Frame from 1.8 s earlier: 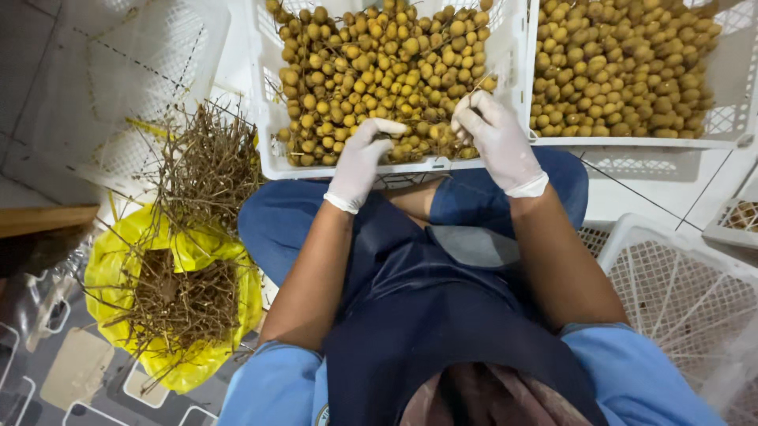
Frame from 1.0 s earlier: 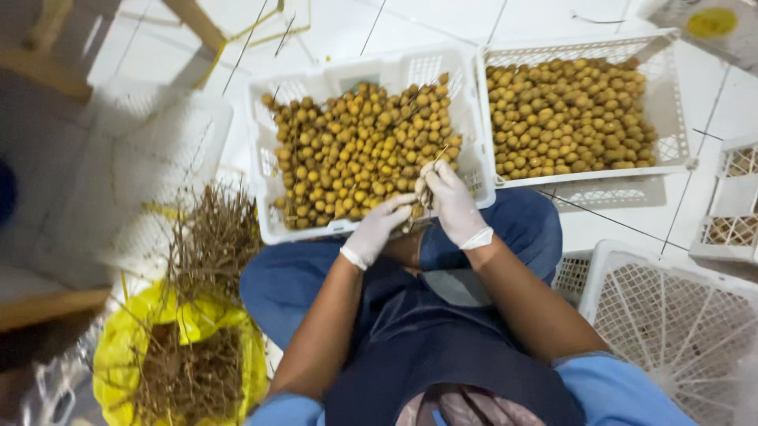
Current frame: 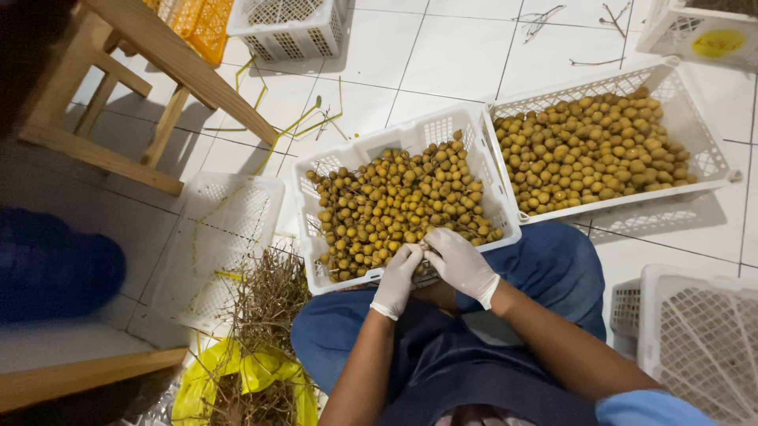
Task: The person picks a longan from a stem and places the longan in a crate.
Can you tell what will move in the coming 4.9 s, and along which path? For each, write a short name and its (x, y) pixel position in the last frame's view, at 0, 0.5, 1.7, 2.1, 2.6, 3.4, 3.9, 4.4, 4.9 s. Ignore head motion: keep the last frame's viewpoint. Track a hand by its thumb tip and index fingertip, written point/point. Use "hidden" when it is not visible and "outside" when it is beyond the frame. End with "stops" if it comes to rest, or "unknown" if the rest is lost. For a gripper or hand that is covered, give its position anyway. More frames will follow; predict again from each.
thin longan sprig: (422, 248) (435, 221) (448, 228) hidden hidden hidden hidden hidden hidden
left hand: (423, 249)/(427, 252) (416, 229)/(419, 233) (397, 250)/(409, 246) (352, 231)/(359, 241) (369, 235)/(374, 243) (433, 244)/(434, 242) (358, 218)/(360, 222) (374, 215)/(380, 215) (399, 225)/(406, 233)
right hand: (424, 252)/(427, 243) (430, 226)/(433, 228) (443, 227)/(440, 232) (430, 291)/(413, 272) (425, 225)/(426, 227) (434, 230)/(434, 234) (423, 186)/(420, 182) (427, 152)/(428, 155) (401, 205)/(393, 202)

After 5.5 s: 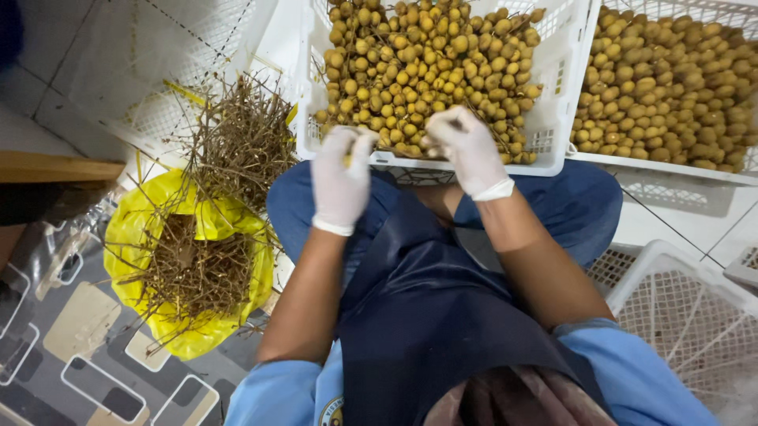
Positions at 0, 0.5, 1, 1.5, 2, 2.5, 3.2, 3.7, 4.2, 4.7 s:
small bunch of longans: hidden hidden hidden hidden hidden hidden (462, 98) (443, 107) (439, 105) (428, 104)
left hand: (366, 136)/(366, 143) (239, 110)/(244, 93) (652, 76)/(626, 47) (416, 35)/(397, 1) (417, 65)/(410, 35) (397, 122)/(403, 108) (446, 92)/(447, 78) (433, 90)/(426, 92) (429, 77)/(417, 88) (422, 63)/(413, 76)
right hand: (430, 123)/(432, 121) (649, 102)/(640, 110) (672, 86)/(686, 63) (443, 19)/(474, 3) (426, 64)/(436, 38) (485, 123)/(478, 106) (468, 92)/(452, 70) (440, 101)/(438, 79) (441, 82)/(432, 79) (434, 90)/(431, 82)

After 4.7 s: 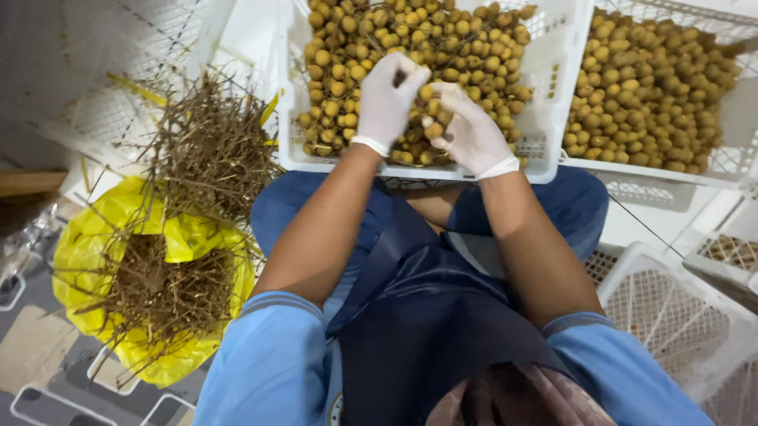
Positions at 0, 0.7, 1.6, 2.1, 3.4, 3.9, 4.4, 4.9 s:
small bunch of longans: (431, 114) (590, 80) hidden hidden hidden hidden hidden hidden
small bunch of longans: hidden hidden hidden (443, 76) (497, 113) (396, 128) (451, 98) hidden
left hand: (427, 69)/(416, 83) (323, 92)/(315, 93) (374, 28)/(369, 9) (419, 91)/(410, 78) (401, 88)/(391, 107) (369, 94)/(355, 116) (390, 115)/(373, 124) (198, 140)/(150, 120)
right hand: (439, 99)/(435, 89) (578, 87)/(585, 74) (398, 26)/(377, 8) (445, 80)/(443, 59) (492, 113)/(503, 102) (388, 97)/(365, 100) (473, 73)/(444, 77) (571, 94)/(585, 76)

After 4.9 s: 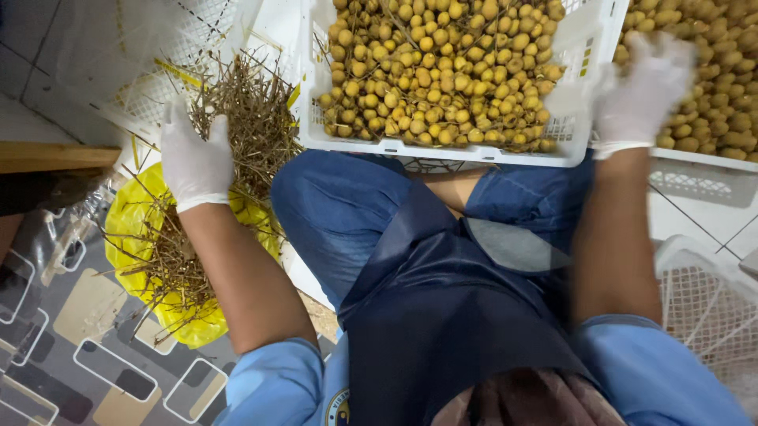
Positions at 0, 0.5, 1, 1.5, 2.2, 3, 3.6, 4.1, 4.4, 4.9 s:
left hand: (224, 116)/(182, 96) (421, 96)/(430, 77) (410, 70)/(391, 78) (372, 47)/(370, 62) (234, 64)/(211, 34) (358, 50)/(364, 38) (460, 113)/(459, 80) (500, 133)/(510, 124) (504, 133)/(500, 128) (467, 87)/(465, 51)
right hand: (605, 70)/(622, 50) (442, 81)/(447, 86) (408, 91)/(415, 85) (432, 80)/(433, 67) outside/(510, 5) (686, 56)/(677, 46) (511, 114)/(514, 112) (556, 87)/(558, 97) (512, 142)/(521, 134) (549, 91)/(550, 103)

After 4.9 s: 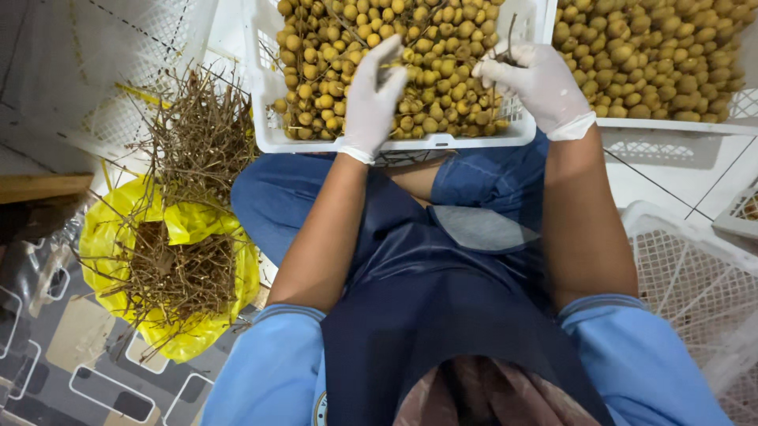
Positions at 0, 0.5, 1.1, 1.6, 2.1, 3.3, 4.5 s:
brown longan twig: (505, 50) (497, 55) (442, 85) (462, 104) (288, 118) hidden hidden
left hand: (403, 73)/(395, 38) (455, 96)/(461, 68) (434, 80)/(429, 82) (438, 85)/(439, 88) (279, 98)/(277, 98) (352, 72)/(351, 50) (368, 60)/(376, 42)
right hand: (478, 68)/(483, 80) (470, 76)/(470, 87) (448, 97)/(447, 83) (435, 107)/(444, 90) (623, 49)/(642, 25) (422, 94)/(421, 89) (410, 50)/(411, 55)

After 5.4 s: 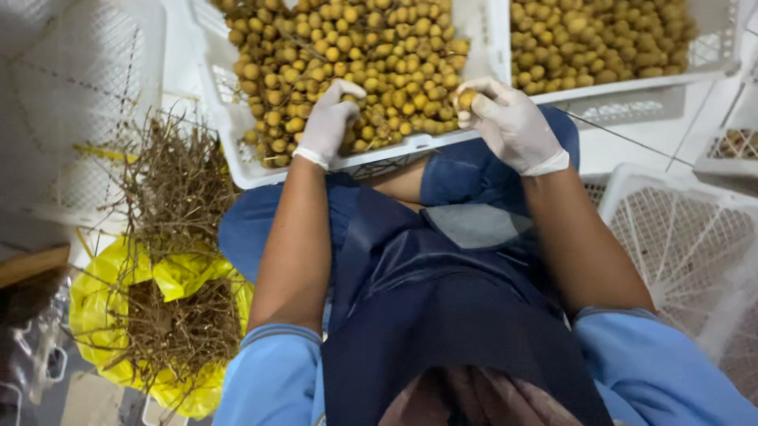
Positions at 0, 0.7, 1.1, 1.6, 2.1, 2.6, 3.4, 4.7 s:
single yellow-brown longan: (467, 99) (643, 207) (635, 208) (624, 209) stops
left hand: (353, 115)/(361, 98) (350, 113)/(363, 102) (384, 115)/(383, 101) (392, 105)/(388, 87) (343, 43)/(344, 53) (328, 46)/(333, 50) (372, 77)/(353, 66) (378, 50)/(389, 38)
right hand: (472, 98)/(463, 91) (634, 211)/(643, 206) (524, 99)/(523, 94) (412, 69)/(405, 51) (402, 80)/(405, 74) (400, 80)/(395, 68) (458, 23)/(446, 14) (419, 37)/(408, 31)

